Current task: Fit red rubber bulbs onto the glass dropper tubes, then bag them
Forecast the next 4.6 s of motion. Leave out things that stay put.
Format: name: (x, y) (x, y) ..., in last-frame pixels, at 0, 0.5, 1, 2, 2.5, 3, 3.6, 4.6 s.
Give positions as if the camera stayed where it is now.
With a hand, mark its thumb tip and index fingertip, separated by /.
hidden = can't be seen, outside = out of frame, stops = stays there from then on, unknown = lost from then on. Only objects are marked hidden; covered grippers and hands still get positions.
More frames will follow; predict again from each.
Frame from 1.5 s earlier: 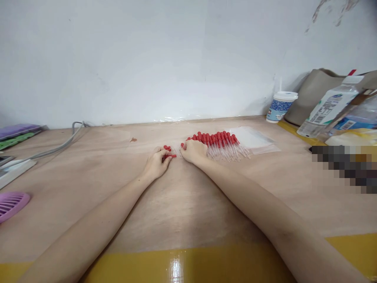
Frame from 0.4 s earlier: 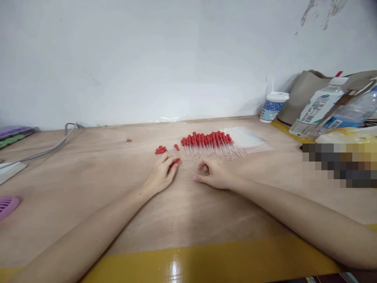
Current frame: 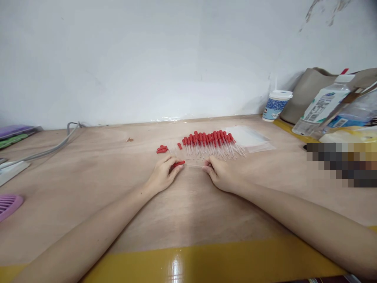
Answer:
red rubber bulb: (179, 164) (181, 165) (184, 170) (183, 168) (183, 170) (184, 162) hidden hidden
left hand: (182, 165)/(183, 163) (185, 167)/(186, 165) (188, 173)/(191, 173) (190, 172)/(191, 169) (190, 174)/(191, 170) (182, 162)/(182, 156) (167, 150)/(167, 143) (169, 153)/(168, 146)
right hand: (205, 167)/(205, 170) (203, 167)/(200, 171) (202, 167)/(200, 172) (202, 167)/(200, 170) (199, 168)/(203, 176) (198, 170)/(202, 177) (183, 148)/(187, 149) (175, 152)/(178, 152)

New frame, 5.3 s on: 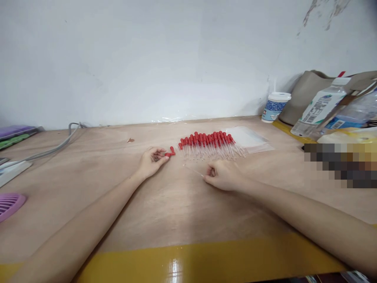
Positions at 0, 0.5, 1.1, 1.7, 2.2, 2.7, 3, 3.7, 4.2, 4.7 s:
red rubber bulb: (161, 156) (171, 160) (182, 169) (184, 165) (184, 170) (184, 170) (184, 168) (183, 170) (186, 157) (190, 142)
glass dropper tube: (200, 174) (194, 171) (199, 167) (197, 167) (197, 170) (198, 169) (199, 168) (198, 171) (198, 165) hidden
left hand: (169, 158)/(166, 153) (172, 162)/(174, 160) (186, 173)/(184, 173) (187, 170)/(188, 165) (189, 172)/(190, 172) (189, 172)/(192, 167) (188, 173)/(188, 167) (189, 175)/(189, 170) (178, 163)/(180, 154) (171, 161)/(175, 159)
right hand: (205, 177)/(208, 177) (200, 171)/(196, 169) (205, 168)/(202, 170) (203, 170)/(200, 171) (201, 171)/(200, 173) (200, 169)/(199, 173) (203, 169)/(203, 171) (199, 170)/(199, 175) (197, 164)/(198, 170) (187, 144)/(190, 147)

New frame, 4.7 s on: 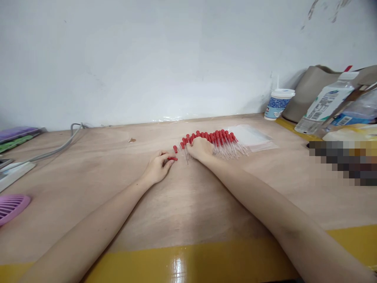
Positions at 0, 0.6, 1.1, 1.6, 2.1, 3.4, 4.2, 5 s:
red rubber bulb: (173, 158) (170, 158) (169, 158) (172, 158) (178, 163) (186, 167) (186, 172) (198, 143)
glass dropper tube: hidden hidden (184, 163) (185, 165) (200, 163) (200, 167) (200, 171) (204, 155)
left hand: (174, 160)/(177, 158) (171, 159)/(172, 159) (171, 159)/(172, 160) (174, 160)/(175, 157) (182, 163)/(184, 163) (192, 170)/(193, 167) (192, 174)/(193, 172) (172, 155)/(172, 148)
right hand: (189, 143)/(192, 146) (179, 149)/(181, 153) (184, 168)/(190, 171) (187, 170)/(193, 164) (206, 164)/(205, 165) (204, 168)/(202, 169) (199, 170)/(200, 175) (200, 148)/(202, 153)

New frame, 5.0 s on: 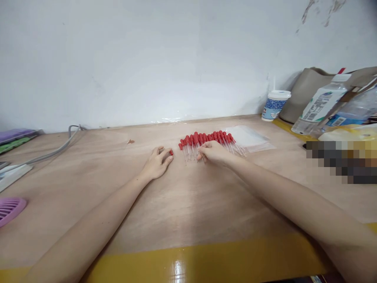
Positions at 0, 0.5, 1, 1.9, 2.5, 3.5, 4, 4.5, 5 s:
red rubber bulb: (171, 152) (168, 153) (166, 155) (181, 165) (185, 167) (186, 170) (186, 172) (188, 167) (186, 169)
left hand: (171, 156)/(171, 149) (171, 157)/(171, 153) (168, 157)/(170, 155) (185, 166)/(187, 164) (189, 169)/(191, 167) (192, 173)/(193, 171) (193, 176)/(194, 174) (190, 173)/(189, 162) (192, 173)/(193, 170)
right hand: (199, 149)/(200, 154) (185, 144)/(189, 146) (174, 152)/(177, 151) (204, 170)/(207, 170) (201, 167)/(201, 171) (204, 168)/(202, 171) (200, 171)/(200, 175) (201, 165)/(203, 175) (201, 169)/(202, 174)

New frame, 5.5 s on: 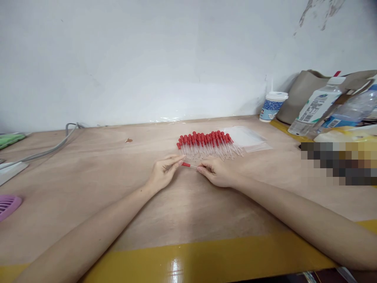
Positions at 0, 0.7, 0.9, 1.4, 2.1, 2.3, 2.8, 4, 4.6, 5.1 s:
red rubber bulb: (186, 164) (194, 140) hidden hidden hidden hidden hidden hidden hidden hidden
clear zip bag: (247, 138) (247, 138) (247, 138) (244, 137) (203, 154) (200, 173) stops
left hand: (181, 162)/(185, 157) (172, 163)/(168, 154) (173, 164)/(167, 154) unknown
right hand: (199, 168)/(200, 173) (189, 142)/(193, 146) (190, 146)/(196, 151) (240, 136)/(247, 135) (214, 163)/(212, 164) (206, 185)/(209, 184) (204, 186)/(197, 169) (208, 185)/(199, 167) (210, 182)/(202, 163) (210, 182)/(202, 165)

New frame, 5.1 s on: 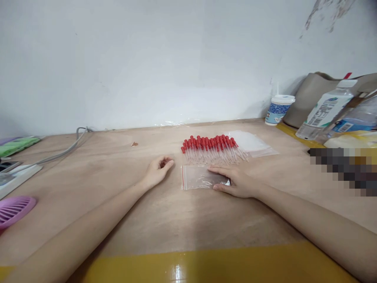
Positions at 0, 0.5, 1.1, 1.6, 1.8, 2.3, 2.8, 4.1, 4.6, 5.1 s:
glass dropper with red bulb: (185, 155) (184, 154) (153, 163) (169, 170) (185, 177) (199, 184) stops
glass dropper with red bulb: hidden hidden (180, 154) (180, 154) (180, 154) (180, 154) (180, 154) (180, 177) (197, 182) (195, 182)
left hand: (174, 161)/(174, 161) (183, 145)/(181, 150) (145, 153)/(147, 154) (160, 164)/(162, 162) (172, 174)/(173, 170) (189, 183)/(184, 177) (175, 154)/(173, 152) (171, 175)/(167, 173) (185, 184)/(181, 179) (174, 173)/(173, 167)
right hand: (216, 187)/(207, 169) (216, 188)/(207, 170) (216, 188)/(208, 170) (216, 188)/(208, 171) (216, 191)/(207, 171) (215, 193)/(206, 171) stops

